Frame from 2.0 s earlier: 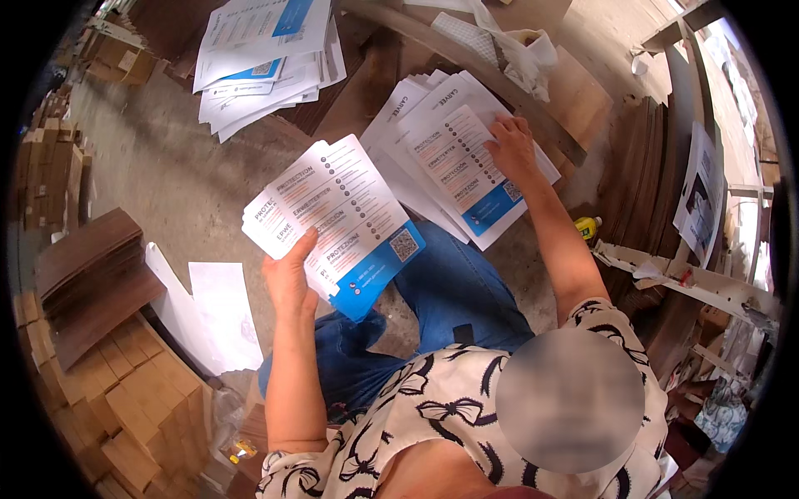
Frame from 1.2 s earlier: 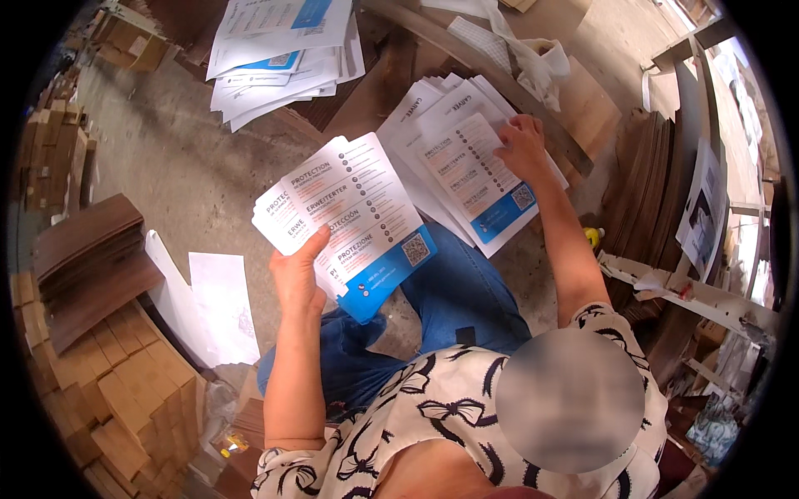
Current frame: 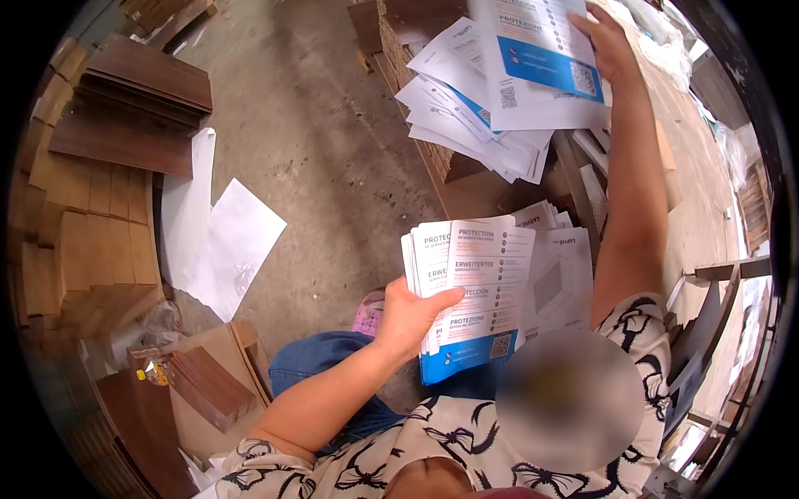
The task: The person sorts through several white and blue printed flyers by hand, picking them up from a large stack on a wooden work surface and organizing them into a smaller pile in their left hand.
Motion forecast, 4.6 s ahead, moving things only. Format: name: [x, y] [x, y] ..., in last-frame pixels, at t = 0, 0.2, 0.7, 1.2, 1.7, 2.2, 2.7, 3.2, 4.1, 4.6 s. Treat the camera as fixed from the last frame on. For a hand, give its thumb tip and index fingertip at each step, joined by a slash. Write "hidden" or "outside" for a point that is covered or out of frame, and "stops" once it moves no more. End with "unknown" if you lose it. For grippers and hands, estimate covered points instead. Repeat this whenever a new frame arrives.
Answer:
stack of white and blue flyers: [469, 297] [468, 296] [456, 279] [438, 279] [436, 287] [449, 283] [446, 285] [448, 285] [458, 287] [433, 277]
white and blue flyer: [546, 37] [537, 30] [507, 79] [506, 87] [506, 87] [506, 87] [506, 87] [506, 87] hidden hidden
white and blue flyer: hidden hidden hidden [488, 286] [482, 299] [529, 300] [545, 298] [544, 296] [507, 75] [508, 85]
white instruction sheet: [543, 62] [513, 56] [493, 91] [497, 93] [497, 93] [497, 93] [497, 93] [497, 93] hidden hidden
white instruction sheet: [554, 282] [554, 282] [554, 282] [554, 282] [554, 282] [554, 282] [545, 293] [538, 297] [501, 91] [501, 96]
left hand: [461, 294]/[456, 272] [462, 293]/[458, 273] [453, 282]/[446, 262] [447, 285]/[430, 258] [444, 288]/[430, 262] [436, 282]/[422, 252] [434, 283]/[419, 254] [442, 288]/[430, 265] [451, 289]/[444, 268] [447, 283]/[432, 258]
right hand: [570, 16]/[574, 7] outside [513, 55]/[517, 43] [502, 273]/[496, 268] [514, 287]/[511, 282] [555, 295]/[553, 288] [570, 280]/[575, 275] [567, 292]/[576, 279] [525, 55]/[532, 38] [501, 267]/[495, 261]

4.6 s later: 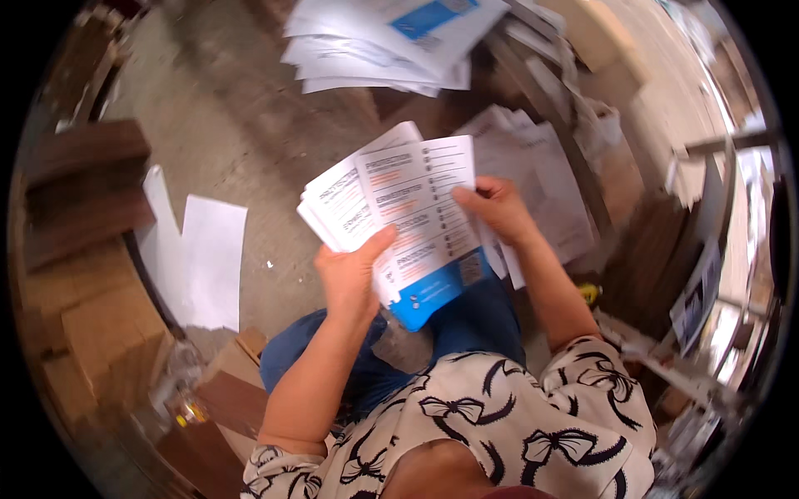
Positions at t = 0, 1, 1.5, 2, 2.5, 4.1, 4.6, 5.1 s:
stack of white and blue flyers: [381, 227] [391, 226] [399, 240] [392, 230] [392, 228] [410, 242] [404, 237] [396, 231]
white and blue flyer: [427, 218] [525, 203] [526, 211] [533, 201] [587, 139] [399, 3] stops
white and blue flyer: hidden hidden hidden hidden hidden [427, 227] [430, 231] [514, 212]
white instruction sheet: [537, 193] [524, 199] [519, 207] [523, 195] [572, 118] [396, 18] stops
left hand: [397, 229]/[376, 207] [386, 230]/[367, 212] [397, 234]/[387, 220] [386, 234]/[368, 214] [391, 229]/[376, 212] [409, 235]/[400, 216] [399, 243]/[384, 219] [382, 230]/[363, 206]
right hand: [461, 192]/[456, 187] [548, 183]/[555, 170] [548, 193]/[556, 181] [562, 179]/[563, 169] [636, 132]/[648, 104] [470, 210]/[466, 212] [467, 220]/[462, 226] [542, 199]/[550, 193]

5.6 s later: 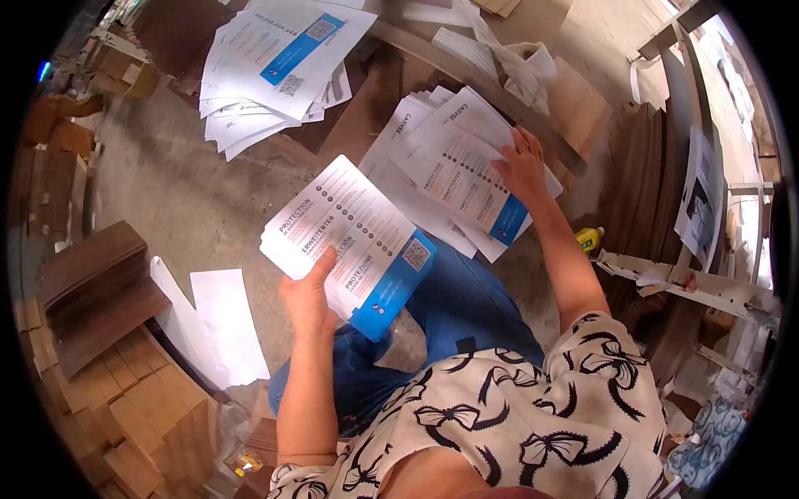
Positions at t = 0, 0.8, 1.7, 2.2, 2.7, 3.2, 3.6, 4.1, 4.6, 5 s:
stack of white and blue flyers: [348, 245] [343, 248] [349, 242] [349, 244] [380, 256] [351, 239] [353, 247] [350, 245] [352, 247] [357, 248]
white and blue flyer: [478, 183] [474, 181] [306, 33] [291, 41] stops
white and blue flyer: hidden hidden hidden [361, 226] [405, 228] [478, 183] [478, 181] [478, 185] [506, 170] outside
white instruction sheet: [474, 172] [464, 180] [303, 51] [292, 55] stops
white instruction sheet: hidden hidden [486, 163] [486, 163] [486, 163] [486, 163] [485, 172] [483, 172] [496, 177] outside
left hand: [332, 250]/[316, 238] [333, 254]/[318, 242] [336, 243]/[330, 233] [336, 239]/[329, 227] [369, 247]/[364, 234] [332, 238]/[324, 229] [332, 254]/[316, 240] [331, 253]/[317, 239] [336, 248]/[332, 238] [341, 246]/[335, 234]
right hand: [498, 163]/[503, 150] [498, 153]/[500, 144] [315, 9]/outside [400, 195]/[400, 190] [442, 207]/[439, 217] [504, 166]/[513, 166] [498, 168]/[505, 152] [499, 168]/[504, 154] [540, 158]/[540, 142] outside

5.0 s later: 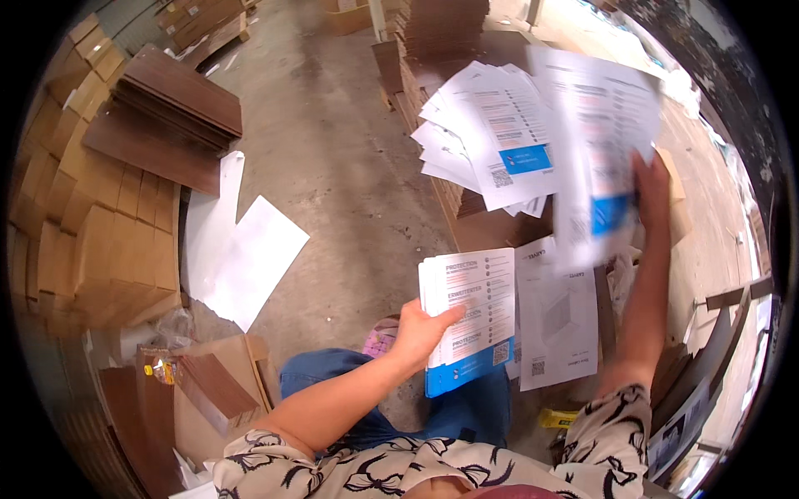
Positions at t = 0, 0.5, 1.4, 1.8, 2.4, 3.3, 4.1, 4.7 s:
stack of white and blue flyers: [469, 318] [467, 315] [444, 345] [457, 323] [459, 325] [469, 325] stops
white and blue flyer: [607, 162] [527, 142] [539, 144] [539, 144] [539, 144] [539, 144] hidden hidden
white and blue flyer: hidden hidden [506, 324] [556, 335] [559, 329] [588, 330] [532, 147] [536, 146]
white instruction sheet: [597, 156] [518, 147] [524, 152] [524, 152] [524, 152] [524, 152] hidden hidden
white instruction sheet: [556, 312] [556, 312] [556, 312] [549, 323] [549, 321] [575, 331] [525, 158] [530, 156]
left hand: [463, 309]/[459, 296] [455, 308]/[453, 293] [453, 324]/[445, 304] [444, 315]/[436, 294] [448, 317]/[437, 296] [465, 321]/[459, 307] stops
right hand: [634, 154]/[633, 148] [550, 124]/[564, 114] [531, 329]/[528, 330] [564, 322]/[592, 309] [573, 315]/[583, 312] [610, 316]/[617, 301] [560, 133]/[571, 113] [503, 325]/[505, 322]

